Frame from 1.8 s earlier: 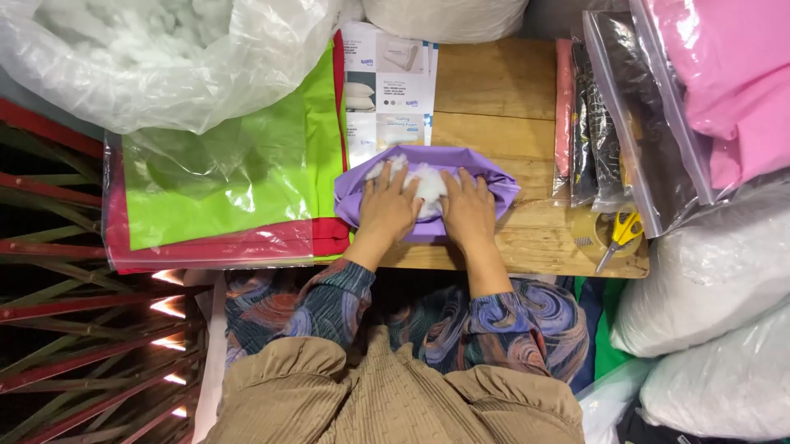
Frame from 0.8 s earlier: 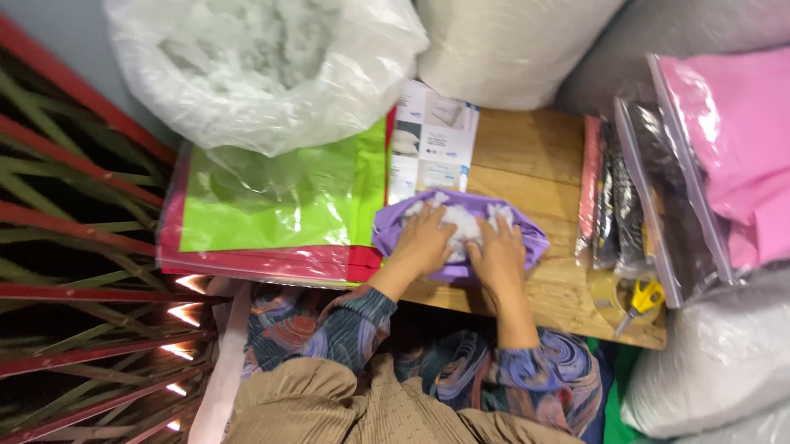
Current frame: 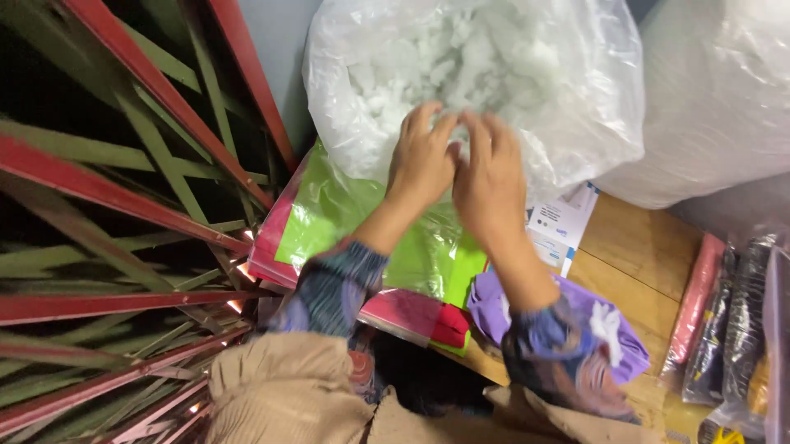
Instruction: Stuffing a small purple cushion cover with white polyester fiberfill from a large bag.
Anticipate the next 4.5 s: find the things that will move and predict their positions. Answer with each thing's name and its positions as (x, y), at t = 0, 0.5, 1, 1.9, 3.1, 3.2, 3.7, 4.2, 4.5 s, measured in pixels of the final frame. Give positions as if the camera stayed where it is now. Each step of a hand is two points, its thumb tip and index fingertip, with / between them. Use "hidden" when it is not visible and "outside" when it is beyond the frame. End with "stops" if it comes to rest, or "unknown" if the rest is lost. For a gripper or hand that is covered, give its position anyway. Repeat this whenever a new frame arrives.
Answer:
handful of white fiberfill: hidden hidden (500, 92) (557, 317) (555, 327) (554, 325) (546, 319) (539, 307) (551, 313)
left hand: (457, 145)/(457, 120) (477, 77)/(478, 60) (475, 107)/(469, 102) (539, 313)/(527, 291) (550, 330)/(547, 305) (552, 329)/(552, 306) (513, 292)/(505, 272) (525, 313)/(530, 291) (550, 305)/(542, 279)
right hand: (459, 151)/(468, 114) (514, 96)/(510, 85) (516, 140)/(517, 121) (594, 361)/(606, 333) (584, 328)/(583, 303) (573, 320)/(567, 304) (603, 328)/(613, 312) (534, 332)/(554, 299) (547, 345)/(574, 301)

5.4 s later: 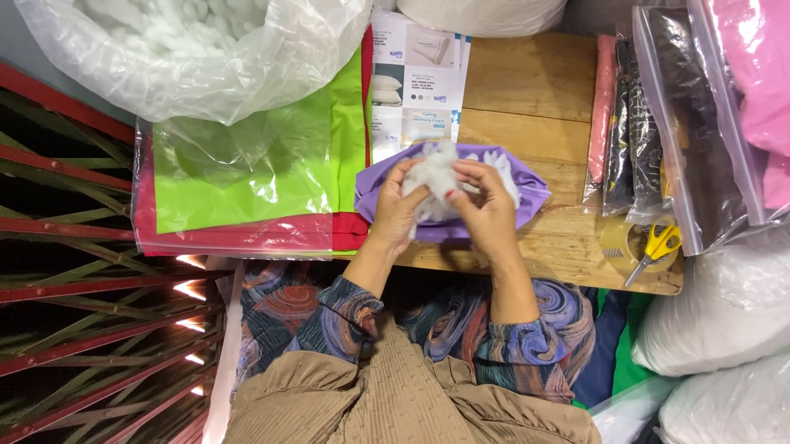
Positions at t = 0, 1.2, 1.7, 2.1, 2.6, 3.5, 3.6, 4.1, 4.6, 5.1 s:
handful of white fiberfill: (437, 180) (455, 187) (449, 180) (455, 185) (469, 192) (452, 189) (457, 187) (463, 184) (454, 185) (457, 185)
left hand: (435, 184)/(422, 159) (415, 173)/(415, 159) (439, 180)/(440, 172) (447, 192)/(445, 172) (460, 203)/(457, 193) (452, 198)/(450, 189) (441, 191)/(439, 181) (421, 179)/(413, 172) (397, 175)/(390, 160) (410, 185)/(413, 160)
right hand: (446, 191)/(456, 167) (497, 172)/(509, 152) (462, 215)/(470, 178) (489, 187)/(486, 165) (499, 178)/(508, 165) (466, 189)/(473, 165) (483, 182)/(493, 162) (519, 178)/(534, 162) (499, 180)/(516, 158) (495, 182)/(533, 147)

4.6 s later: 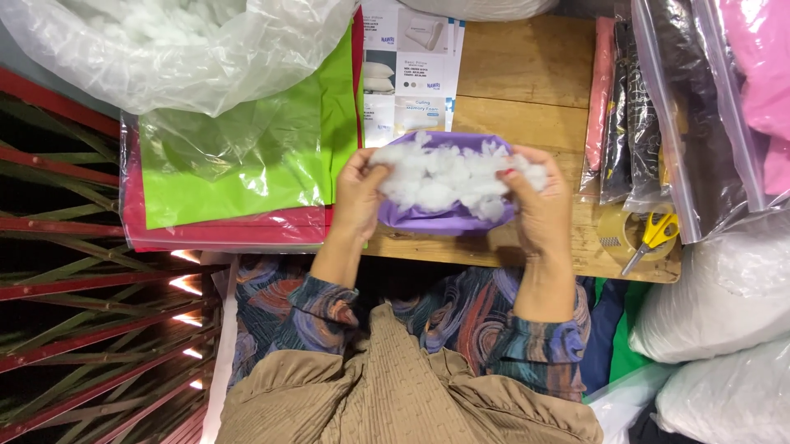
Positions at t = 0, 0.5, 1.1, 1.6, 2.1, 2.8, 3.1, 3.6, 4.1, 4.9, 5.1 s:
handful of white fiberfill: (449, 176) (452, 176) (448, 177) (454, 177) (448, 179) (456, 184) (446, 174) (442, 180) (447, 177) (431, 183) (433, 186)
left hand: (391, 167)/(384, 151) (405, 177)/(408, 151) (441, 212)/(430, 165) (452, 177)/(437, 141) (439, 187)/(440, 166) (441, 185)/(436, 181) (442, 198)/(446, 172) (427, 202)/(437, 178) (425, 208)/(435, 170) (402, 200)/(405, 172) (396, 223)/(395, 190)
right hand: (495, 171)/(513, 148) (492, 173)/(530, 136) (449, 203)/(470, 162) (480, 180)/(472, 156) (450, 204)/(448, 167) (489, 195)/(490, 181) (450, 189)/(457, 163) (464, 182)/(466, 157) (449, 219)/(448, 168) (436, 196)/(442, 156) (435, 198)/(444, 161)

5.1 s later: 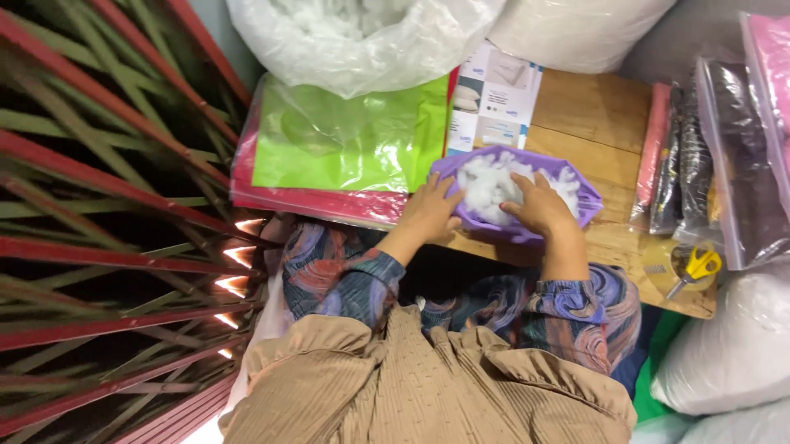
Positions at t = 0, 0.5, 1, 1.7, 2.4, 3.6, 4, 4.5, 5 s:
handful of white fiberfill: hidden hidden hidden hidden hidden outside (496, 91) (528, 133) (535, 166)
left hand: (460, 221)/(463, 193) (440, 266)/(459, 202) (433, 233)/(453, 208) (421, 259)/(451, 205) (423, 50)/(428, 47) outside/(414, 2) (462, 73)/(469, 77) (481, 110)/(476, 114) (500, 133)/(499, 161)
right hand: (502, 203)/(512, 174) (499, 218)/(511, 185) (499, 227)/(509, 193) (473, 210)/(478, 187) (421, 63)/(413, 39) (417, 21)/outside (489, 112)/(502, 102) (540, 154)/(548, 142) (546, 176)/(556, 164)

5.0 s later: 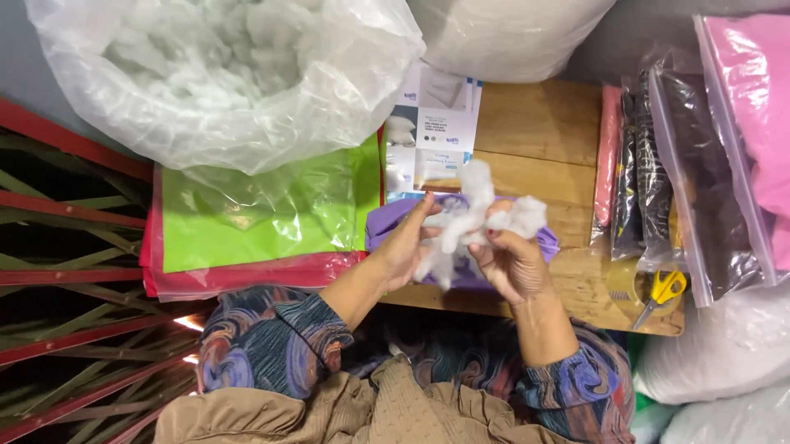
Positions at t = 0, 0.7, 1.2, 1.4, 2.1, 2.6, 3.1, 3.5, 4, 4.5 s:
handful of white fiberfill: (475, 218) (453, 228) (473, 224) (470, 222) (437, 210) (458, 221) (459, 232) (461, 231) (464, 231) (470, 238)
left hand: (430, 192)/(440, 207) (466, 233)/(458, 215) (454, 221)/(444, 209) (452, 218)/(444, 202) (455, 222)/(448, 202) (440, 224)/(435, 203) (429, 247)/(431, 225) (452, 258)/(459, 239) (443, 269)/(456, 260) (445, 264)/(450, 247)
right hand: (488, 232)/(497, 216) (436, 247)/(442, 224) (504, 230)/(488, 210) (486, 224)/(501, 188) (457, 227)/(462, 206) (507, 219)/(519, 214) (499, 226)/(488, 216) (473, 265)/(470, 244) (476, 271)/(467, 250) (504, 257)/(495, 250)

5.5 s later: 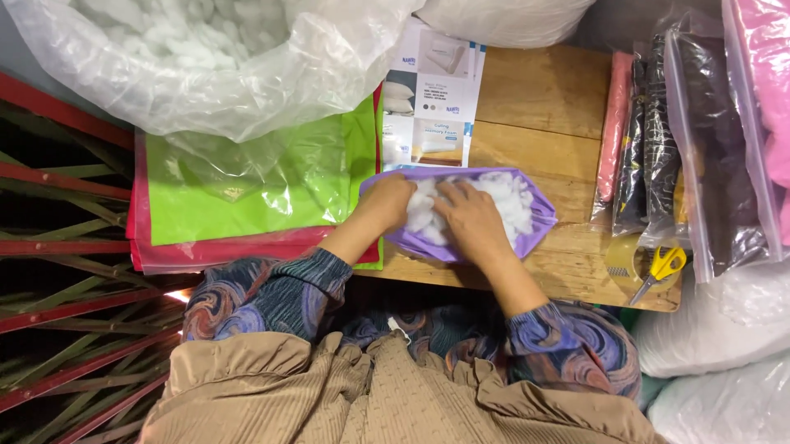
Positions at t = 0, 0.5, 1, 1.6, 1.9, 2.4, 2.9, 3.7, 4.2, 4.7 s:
handful of white fiberfill: (434, 205) (440, 198) (442, 191) (451, 208) (460, 207) (447, 193) (433, 178) (418, 172) (434, 174) (454, 181)
left hand: (402, 213)/(409, 198) (389, 205)/(396, 198) (417, 206)/(421, 186) (429, 219)/(437, 203) (440, 231)/(449, 214) (460, 214)/(448, 187) (467, 197)/(465, 169) (449, 179)/(431, 172) (445, 192)/(446, 145) (435, 200)/(455, 158)
right hand: (447, 230)/(432, 206) (419, 223)/(418, 208) (426, 214)/(419, 214) (464, 244)/(456, 202) (481, 225)/(486, 189) unknown

